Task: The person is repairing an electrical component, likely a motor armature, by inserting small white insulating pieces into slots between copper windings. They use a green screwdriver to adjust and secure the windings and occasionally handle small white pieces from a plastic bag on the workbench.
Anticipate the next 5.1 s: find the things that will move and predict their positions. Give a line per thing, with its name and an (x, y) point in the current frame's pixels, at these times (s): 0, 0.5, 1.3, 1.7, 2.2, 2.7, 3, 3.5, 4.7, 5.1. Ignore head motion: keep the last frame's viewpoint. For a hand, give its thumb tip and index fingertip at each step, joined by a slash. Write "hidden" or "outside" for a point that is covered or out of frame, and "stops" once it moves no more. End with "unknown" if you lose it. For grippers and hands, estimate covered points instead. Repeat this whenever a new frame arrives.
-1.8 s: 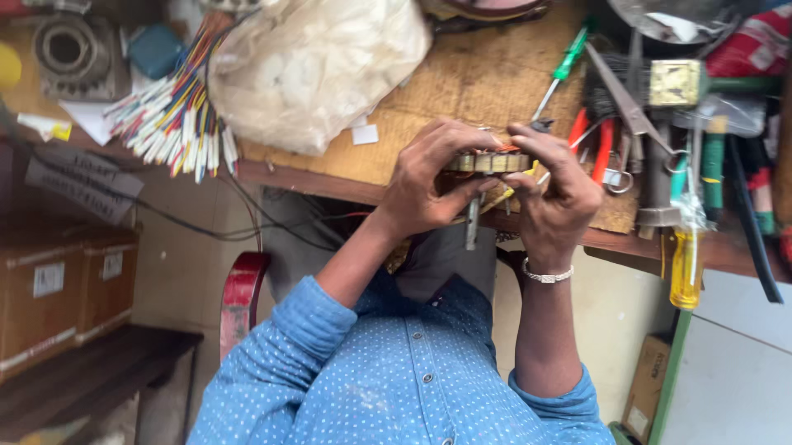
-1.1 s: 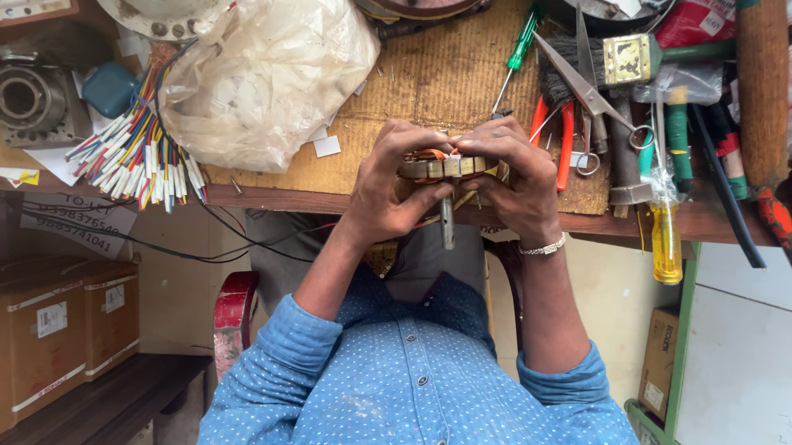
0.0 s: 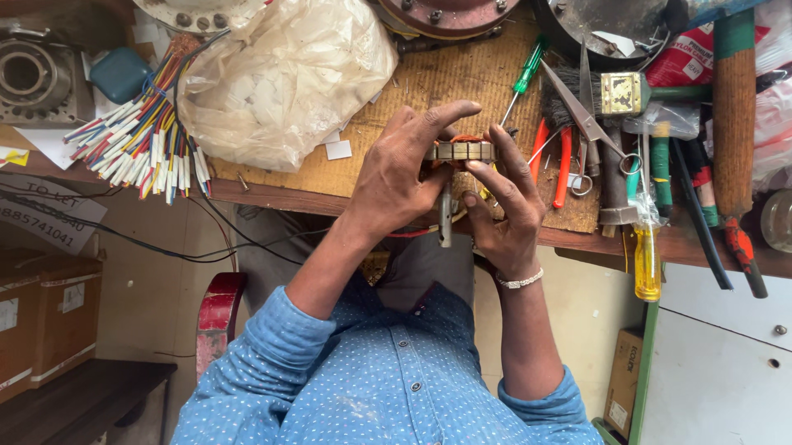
motor armature with copper windings and shaft: (455, 151) (462, 145) (449, 119) (436, 115) stops
left hand: (446, 166)/(473, 101) (455, 158)/(469, 122) (440, 148)/(458, 84) (225, 111)/(217, 95) (278, 117)/(258, 94) (291, 110)/(268, 70) (270, 81)/(246, 64) (287, 117)/(267, 99) (291, 116)/(265, 93) (288, 122)/(262, 91)
right hand: (465, 192)/(469, 163) (486, 175)/(475, 162) (485, 170)/(503, 117) (501, 160)/(498, 136) (505, 156)/(494, 143) (500, 152)/(490, 151) (497, 157)/(486, 155) stops

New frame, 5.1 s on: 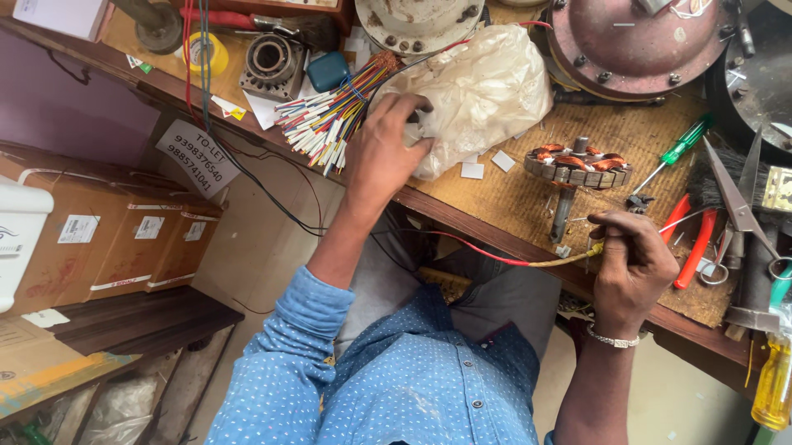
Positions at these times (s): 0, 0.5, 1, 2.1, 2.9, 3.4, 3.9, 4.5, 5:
small white insulating piece: hidden hidden (484, 233) (507, 274) (518, 269) (509, 284) (507, 282) (550, 268) (543, 297)
left hand: (433, 141)/(423, 110) (418, 112)/(420, 100) (477, 227)/(480, 223) (500, 275)/(497, 271) (503, 275)/(502, 266) (501, 288)/(503, 277) (500, 280)/(497, 276) (518, 263)/(512, 251) (528, 305)/(540, 281)
right hand: (612, 224)/(601, 222) (611, 227)/(600, 225) (563, 265)/(570, 247) (510, 274)/(519, 263) (520, 262)/(533, 260) (507, 284)/(524, 285) (510, 279)/(519, 276) (554, 271)/(558, 266) (552, 302)/(557, 296)

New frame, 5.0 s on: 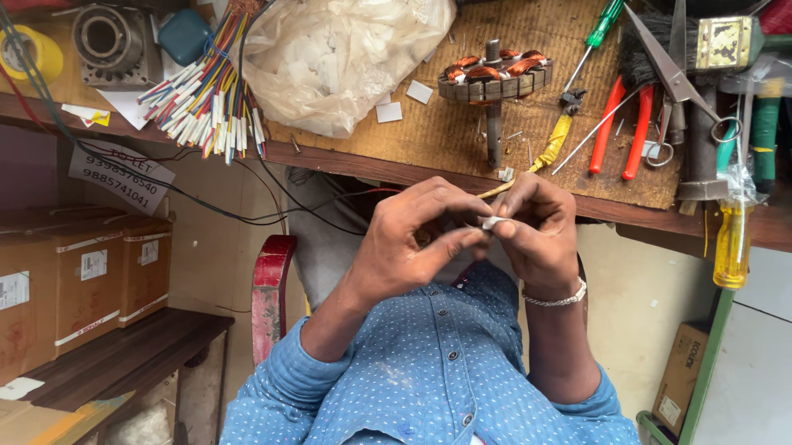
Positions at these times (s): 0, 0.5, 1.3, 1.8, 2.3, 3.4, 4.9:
motor armature with copper windings and shaft: (495, 79) (495, 79) (495, 79) (500, 65) (491, 77) (494, 80) (500, 96)
small white insulating piece: (491, 222) (466, 228) (508, 191) (587, 154) (533, 78) (506, 84) (506, 102)
left hand: (474, 236)/(480, 206) (461, 237)/(459, 220) (497, 189)/(487, 165) (518, 82)/outside (501, 100)/outside (492, 94)/(510, 52) (491, 108)/(509, 54)
right hand: (503, 225)/(509, 216) (477, 227)/(482, 225) (518, 190)/(506, 181) (585, 153)/(599, 143) (542, 85)/(555, 77) (530, 91)/(514, 83) (516, 101)/(529, 96)

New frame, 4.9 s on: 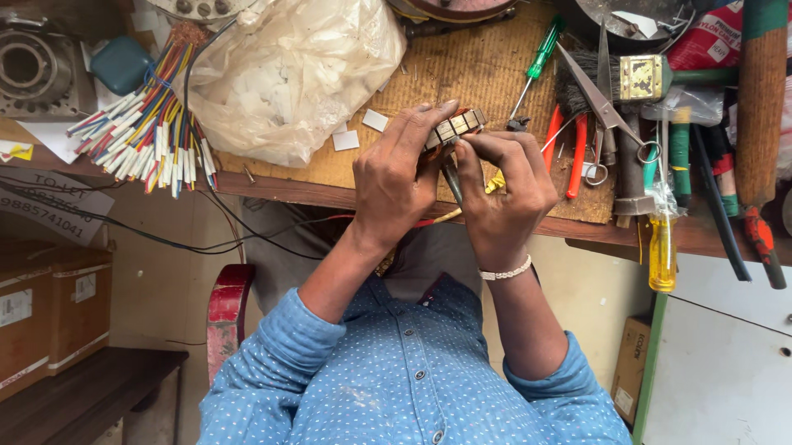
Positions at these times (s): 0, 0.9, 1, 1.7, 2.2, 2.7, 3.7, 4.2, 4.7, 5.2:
motor armature with copper windings and shaft: (448, 130) (434, 137) (434, 136) (441, 151) (445, 152) (446, 157) (445, 165) (436, 176) stops
green-handled screwdriver: (536, 69) (536, 69) (536, 69) (536, 69) (536, 69) (536, 69) (536, 69) (533, 44) (544, 207) (509, 206)
left hand: (440, 146)/(451, 99) (426, 152)/(445, 106) (426, 152)/(448, 106) (443, 177)/(456, 126) (452, 172)/(453, 136) (451, 182)/(436, 147) (448, 190)/(439, 148) (440, 200)/(428, 141) (438, 209)/(439, 141) (440, 210)/(450, 151)
right hand: (462, 141)/(473, 137) (459, 152)/(463, 142) (458, 148)/(464, 139) (454, 162)/(466, 119) (454, 166)/(466, 126) (458, 172)/(467, 128) (542, 97)/(543, 83) (524, 73)/(537, 39) (516, 201)/(551, 183) (477, 196)/(500, 187)

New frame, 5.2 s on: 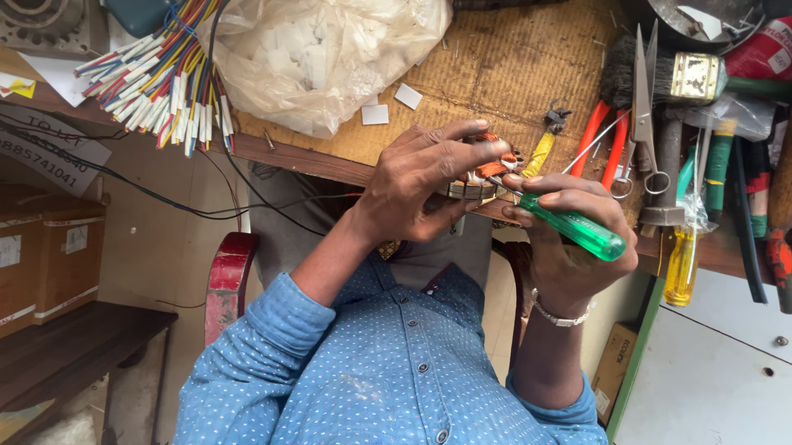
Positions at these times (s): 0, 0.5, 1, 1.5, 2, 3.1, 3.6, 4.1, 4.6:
motor armature with copper windings and shaft: (474, 176) (481, 173) (493, 155) (498, 164) (489, 166) (501, 173) (519, 150) (533, 152) (522, 139)
green-handled screwdriver: (551, 213) (569, 209) (593, 170) (577, 214) (574, 193) (615, 119) (499, 62) stops
left hand: (470, 204)/(496, 146) (475, 204)/(488, 148) (475, 202)/(510, 172) (472, 210)/(502, 150) (472, 195)/(504, 170) (465, 194)/(511, 158) (506, 175)/(556, 112) (515, 172)/(589, 103) (496, 152)/(542, 100)
right hand: (518, 199)/(547, 193) (528, 199)/(554, 192) (553, 180)/(578, 165) (529, 204)/(556, 191) (536, 201)/(557, 177) (598, 128)/(604, 121) (620, 159)/(620, 154) (527, 177)/(530, 164) (543, 170)/(531, 156)

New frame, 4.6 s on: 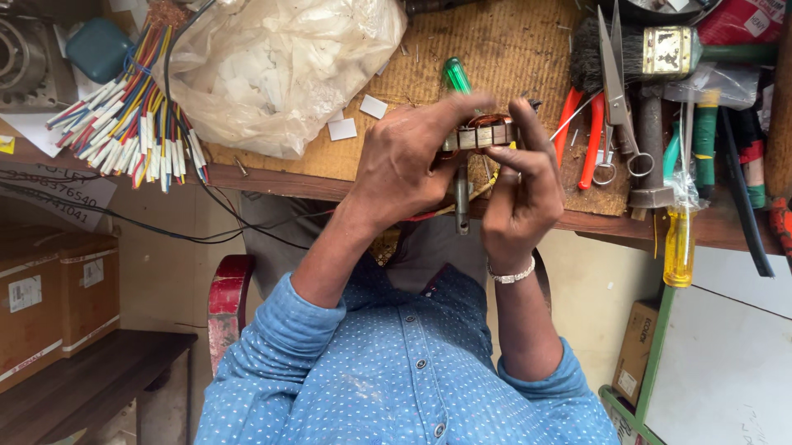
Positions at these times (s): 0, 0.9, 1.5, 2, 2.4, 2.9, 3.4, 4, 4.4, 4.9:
motor armature with copper windings and shaft: (473, 135) (448, 94) (430, 114) stops
small white insulating piece: hidden hidden hidden hidden hidden (404, 242) (410, 250) (410, 268) (410, 257) (422, 249)
left hand: (456, 150)/(487, 94) (453, 107)/(472, 75) (259, 84)/(242, 57) (267, 81)/(231, 60) (229, 85)/(221, 65) (397, 244)/(396, 242) (400, 256)/(400, 243) (407, 271)/(409, 266) (401, 265)/(401, 254) (422, 264)/(419, 243)
right hand: (509, 162)/(492, 149) (471, 154)/(477, 118) (518, 155)/(521, 140) (536, 147)/(526, 141) (545, 148)/(533, 153) (406, 246)/(414, 226) (413, 250)/(420, 239) (415, 269)/(418, 265) (414, 258)/(418, 244) (433, 249)/(435, 239)

